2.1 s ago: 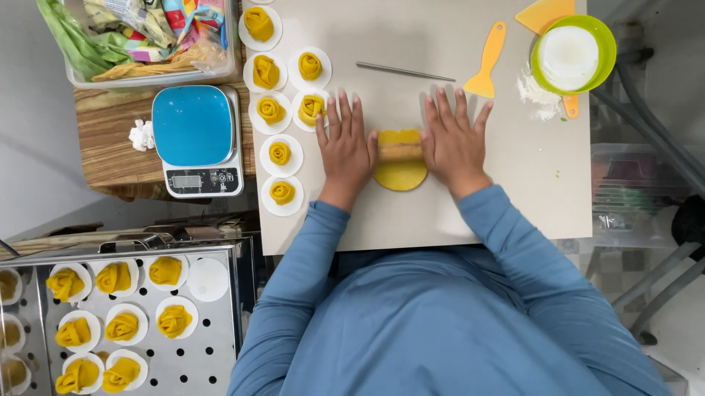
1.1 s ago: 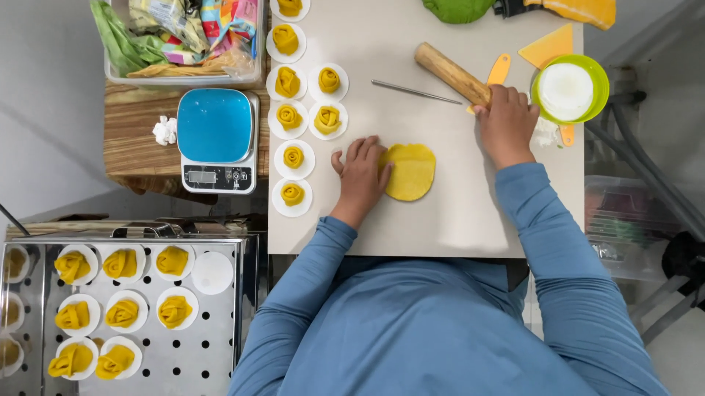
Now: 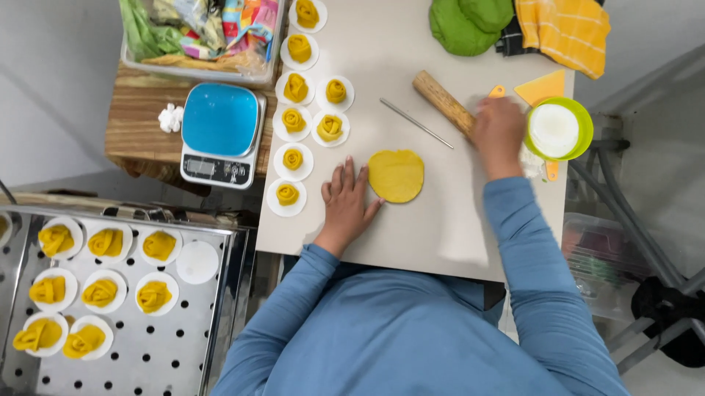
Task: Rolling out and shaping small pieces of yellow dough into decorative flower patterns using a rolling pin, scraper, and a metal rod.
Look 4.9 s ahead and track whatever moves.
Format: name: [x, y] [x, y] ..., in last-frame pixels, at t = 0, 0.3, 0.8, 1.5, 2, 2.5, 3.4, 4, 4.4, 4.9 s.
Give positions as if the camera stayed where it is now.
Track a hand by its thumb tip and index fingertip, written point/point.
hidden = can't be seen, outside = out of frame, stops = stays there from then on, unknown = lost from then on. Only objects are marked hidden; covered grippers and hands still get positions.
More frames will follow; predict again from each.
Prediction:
small orange scraper with handle: [496, 97] [487, 115] [453, 121] [441, 160] [467, 137] [469, 127] [445, 148] [406, 166] [408, 163] [437, 155]
left hand: [383, 199]/[364, 168] [384, 201]/[362, 166] [388, 207]/[366, 160] [408, 205]/[391, 153] [411, 200]/[396, 155] [412, 201]/[396, 155] [407, 194]/[383, 151] [382, 159]/[380, 154] [391, 169]/[394, 167] [387, 169]/[379, 145]
right hand: [483, 111]/[482, 107] [479, 117]/[514, 96] [463, 120]/[471, 107] [430, 168]/[453, 152] [460, 145]/[479, 142] [461, 136]/[481, 131] [448, 153]/[453, 149] [406, 161]/[404, 146] [409, 159]/[408, 157] [435, 162]/[436, 151]

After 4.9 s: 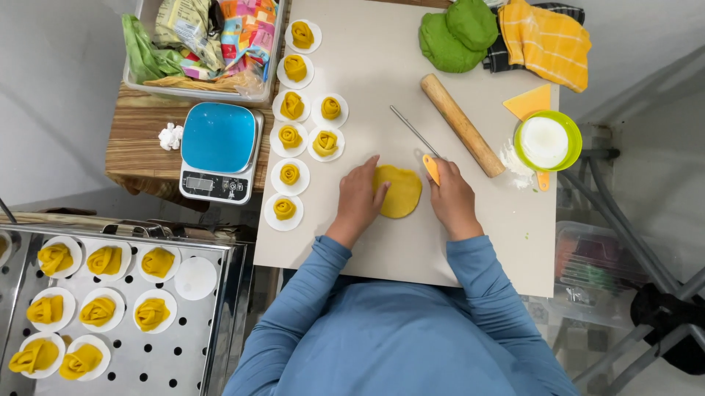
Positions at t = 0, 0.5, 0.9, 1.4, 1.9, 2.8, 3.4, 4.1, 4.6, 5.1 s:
small orange scraper with handle: [432, 169] [421, 177] [420, 178] [418, 178] [419, 179] [407, 179] [404, 171] [406, 169] [410, 167] [412, 159]
left hand: [384, 183]/[375, 159] [398, 199]/[384, 167] [410, 210]/[391, 167] [399, 214]/[375, 165] [396, 211]/[379, 159] [402, 211]/[396, 163] [397, 197]/[389, 156] [399, 206]/[396, 167] [400, 206]/[396, 166] [391, 190]/[383, 157]
right hand: [431, 175]/[431, 164] [427, 178]/[423, 169] [422, 178]/[422, 170] [419, 182]/[422, 174] [421, 182]/[421, 175] [412, 180]/[408, 172] [407, 172]/[404, 168] [410, 168]/[408, 169] [403, 167]/[410, 166] [406, 161]/[416, 148]

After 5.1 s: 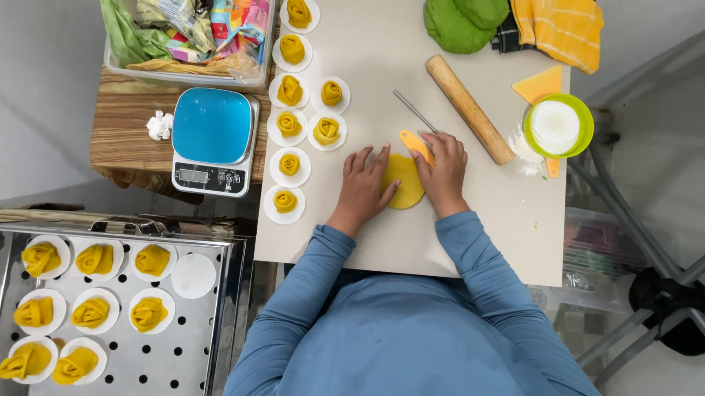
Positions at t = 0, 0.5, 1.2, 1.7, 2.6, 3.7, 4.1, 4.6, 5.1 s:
small orange scraper with handle: [418, 147] [431, 154] [431, 154] [431, 154] [431, 154] [431, 154] [431, 154] [431, 154] [424, 145]
left hand: [397, 181]/[388, 146] [385, 167]/[378, 138] [383, 160]/[380, 139] [386, 171]/[380, 145] [383, 179]/[371, 152] [376, 169]/[369, 146] [375, 170]/[368, 147] [376, 169]/[369, 146] [391, 180]/[379, 146]
right hand: [413, 150]/[423, 136] outside outside [431, 147]/[430, 131] [484, 151]/[486, 141] [539, 128]/[553, 113] [551, 124]/[560, 121] [555, 110]/[555, 108] [427, 160]/[431, 140]

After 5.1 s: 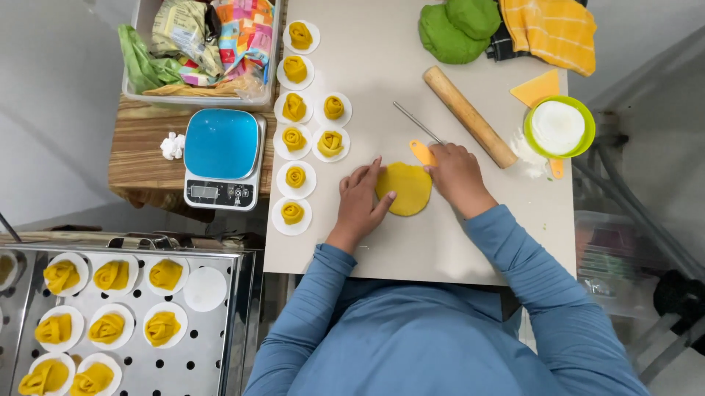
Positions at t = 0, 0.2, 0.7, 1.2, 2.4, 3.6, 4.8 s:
small orange scraper with handle: [425, 155] [426, 161] [450, 144] [441, 158] [451, 176] [436, 193] [436, 171]
left hand: [393, 190]/[380, 158] [397, 196]/[379, 159] [403, 213]/[383, 163] [405, 215]/[386, 163] [389, 202]/[372, 168] [396, 212]/[374, 179] [395, 214]/[373, 181]
right hand: [429, 170]/[432, 150] [432, 173]/[438, 151] [450, 153]/[453, 143] [431, 164]/[442, 152] [444, 176]/[451, 169] [420, 194]/[426, 187] [418, 177]/[424, 176]

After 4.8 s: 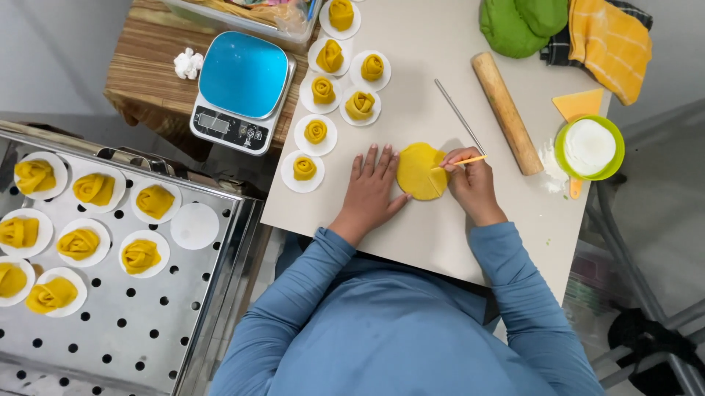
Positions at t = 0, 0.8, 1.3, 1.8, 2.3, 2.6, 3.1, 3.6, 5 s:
small orange scraper with handle: [463, 162] [464, 161] [489, 148] [448, 149] [449, 145] [452, 118] [435, 151] [425, 153] [471, 19]
right hand: [445, 162]/[451, 163] [453, 157]/[457, 161] [471, 145]/[485, 144] [435, 152]/[434, 144] [435, 149]/[434, 145] [440, 123]/[438, 115] [425, 154]/[412, 145] [420, 157]/[405, 152] [491, 19]/outside

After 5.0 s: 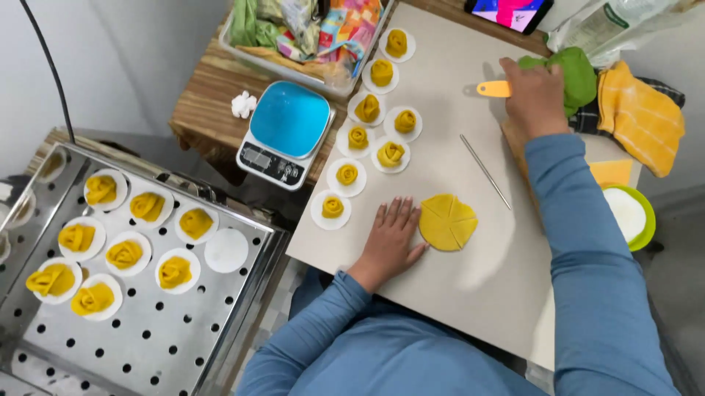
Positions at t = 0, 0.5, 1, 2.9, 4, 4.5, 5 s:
small orange scraper with handle: [501, 89] [518, 41] hidden [475, 77] [507, 137] [478, 129] [453, 122]
left hand: [426, 245]/[418, 208] [427, 241]/[419, 202] [429, 239]/[421, 203] [425, 240]/[417, 205] [410, 250]/[409, 218] stops
right hand: [520, 91]/[503, 62] [490, 45]/[514, 22] unknown

